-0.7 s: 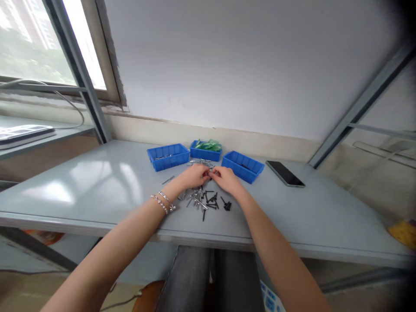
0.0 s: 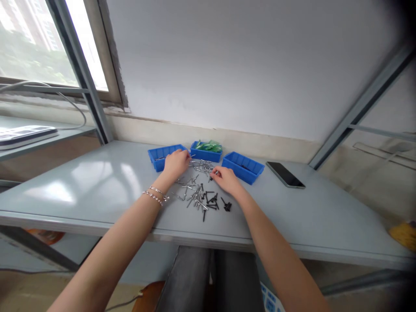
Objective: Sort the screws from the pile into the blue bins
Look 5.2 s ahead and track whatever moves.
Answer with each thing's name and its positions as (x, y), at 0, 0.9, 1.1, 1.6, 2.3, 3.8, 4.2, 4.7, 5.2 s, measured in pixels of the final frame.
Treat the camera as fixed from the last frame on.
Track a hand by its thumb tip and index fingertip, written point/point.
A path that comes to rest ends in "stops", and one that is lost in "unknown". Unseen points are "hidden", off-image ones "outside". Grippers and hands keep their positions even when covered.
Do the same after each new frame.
black screw: (210, 192) (210, 192) (210, 192) (209, 191) (207, 187) (208, 183) (209, 183) (210, 175) (210, 175)
left hand: (190, 159)/(188, 158) (174, 153)/(171, 155) (174, 153)/(171, 155) (186, 155)/(186, 156) (200, 168)/(200, 168) (202, 172)/(204, 172) (203, 173)/(204, 173) (209, 176)/(210, 178) (208, 176)/(210, 179)
right hand: (211, 174)/(211, 177) (210, 178)/(210, 180) (206, 186)/(210, 183) (207, 191)/(207, 191) (204, 191)/(207, 186) (210, 188)/(204, 186) (211, 188)/(205, 185) (214, 181)/(210, 177) (214, 180)/(210, 176)

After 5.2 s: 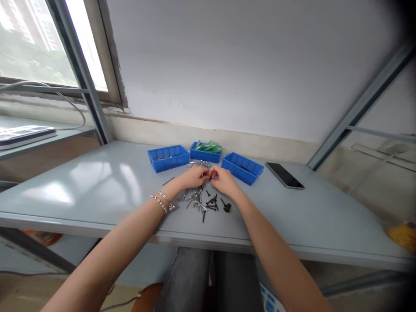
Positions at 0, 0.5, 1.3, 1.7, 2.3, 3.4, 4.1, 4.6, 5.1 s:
black screw: (210, 176) (211, 175) (210, 169) (211, 167) (211, 164) (230, 159) hidden hidden hidden
small dark screw: hidden hidden hidden hidden hidden (212, 181) (212, 181) (213, 169) (212, 166)
left hand: (207, 177)/(210, 180) (205, 173)/(205, 177) (208, 166)/(208, 167) (209, 163)/(208, 165) (209, 163)/(209, 166) (212, 182)/(214, 177) (210, 181)/(211, 182) (210, 171)/(211, 170) (212, 168)/(211, 169)
right hand: (214, 181)/(209, 177) (215, 179)/(210, 177) (210, 172)/(211, 173) (211, 169)/(211, 177) (212, 167)/(213, 174) (231, 159)/(231, 163) (244, 166)/(243, 166) (214, 169)/(213, 171) (214, 168)/(214, 174)

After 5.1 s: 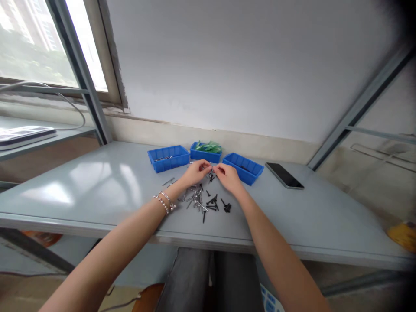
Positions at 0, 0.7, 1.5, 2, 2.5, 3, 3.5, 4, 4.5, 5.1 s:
small dark screw: (213, 166) (213, 167) (231, 161) hidden hidden hidden hidden hidden hidden hidden
left hand: (212, 168)/(212, 169) (211, 165)/(207, 173) (210, 178)/(210, 175) (206, 179)/(208, 173) (204, 177)/(204, 172) (201, 177)/(202, 177) (203, 177)/(203, 174) (202, 176)/(202, 177) (201, 176)/(199, 176) (207, 170)/(204, 171)
right hand: (215, 168)/(214, 174) (213, 169)/(213, 171) (232, 162)/(231, 164) (242, 165)/(241, 166) (243, 164)/(242, 165) (243, 166)/(243, 166) (241, 168)/(241, 169) (223, 169)/(220, 169) (216, 172)/(214, 174) (211, 174)/(211, 177)

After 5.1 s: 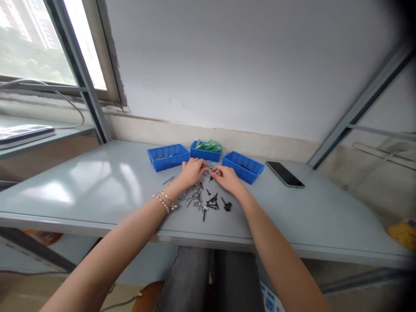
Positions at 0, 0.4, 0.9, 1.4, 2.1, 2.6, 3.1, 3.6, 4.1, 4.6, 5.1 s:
silver screw: (209, 170) (210, 168) (212, 170) (213, 169) (214, 167) (196, 156) hidden hidden hidden hidden hidden
left hand: (207, 168)/(204, 169) (208, 169)/(206, 171) (210, 172)/(209, 173) (211, 171)/(211, 172) (212, 171)/(212, 171) (197, 156)/(196, 156) (166, 152)/(163, 153) (185, 153)/(183, 148) (196, 164)/(197, 160) stops
right hand: (211, 173)/(211, 175) (212, 170)/(211, 167) (213, 170)/(212, 176) (215, 169)/(213, 173) (216, 166)/(215, 172) (211, 174)/(213, 176) (207, 193)/(211, 187) (207, 195)/(211, 189) (207, 206)/(209, 194) (207, 198)/(207, 195) (206, 196)/(209, 190)

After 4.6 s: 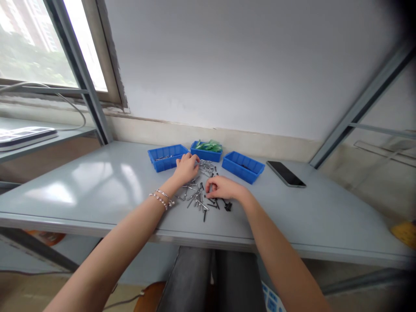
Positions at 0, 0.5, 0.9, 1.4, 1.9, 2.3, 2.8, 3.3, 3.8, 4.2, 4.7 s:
black screw: hidden hidden hidden (207, 191) (209, 189) (209, 188) (211, 176) (212, 175) (212, 170) stops
left hand: (197, 165)/(199, 163) (197, 165)/(199, 162) (197, 165)/(199, 162) (197, 166)/(199, 163) (198, 166)/(200, 164) (200, 168)/(201, 166) (212, 173)/(208, 180) (212, 175)/(207, 181) (209, 168)/(209, 174) stops
right hand: (208, 198)/(208, 195) (207, 196)/(209, 190) (207, 194)/(209, 189) (208, 191)/(209, 189) (210, 190)/(211, 191) (212, 189)/(211, 191) (213, 179)/(213, 182) (213, 177)/(212, 178) (213, 171)/(214, 174) stops

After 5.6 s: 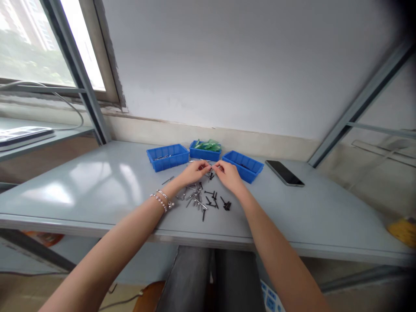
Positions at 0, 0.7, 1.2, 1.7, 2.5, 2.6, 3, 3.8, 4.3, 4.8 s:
black screw: (212, 166) (214, 166) (213, 166) (241, 159) hidden hidden hidden hidden hidden hidden
left hand: (211, 167)/(210, 172) (212, 169)/(211, 174) (212, 170)/(211, 172) (209, 168)/(208, 170) (207, 170)/(208, 172) (207, 170)/(207, 171) (200, 164)/(201, 164) (203, 166)/(204, 166) stops
right hand: (214, 167)/(212, 170) (215, 166)/(212, 169) (212, 167)/(213, 171) (240, 159)/(240, 162) (243, 164)/(246, 160) (237, 161)/(240, 156) (209, 212)/(205, 196) (211, 197)/(210, 196) (214, 199)/(212, 192) (214, 194)/(210, 193)

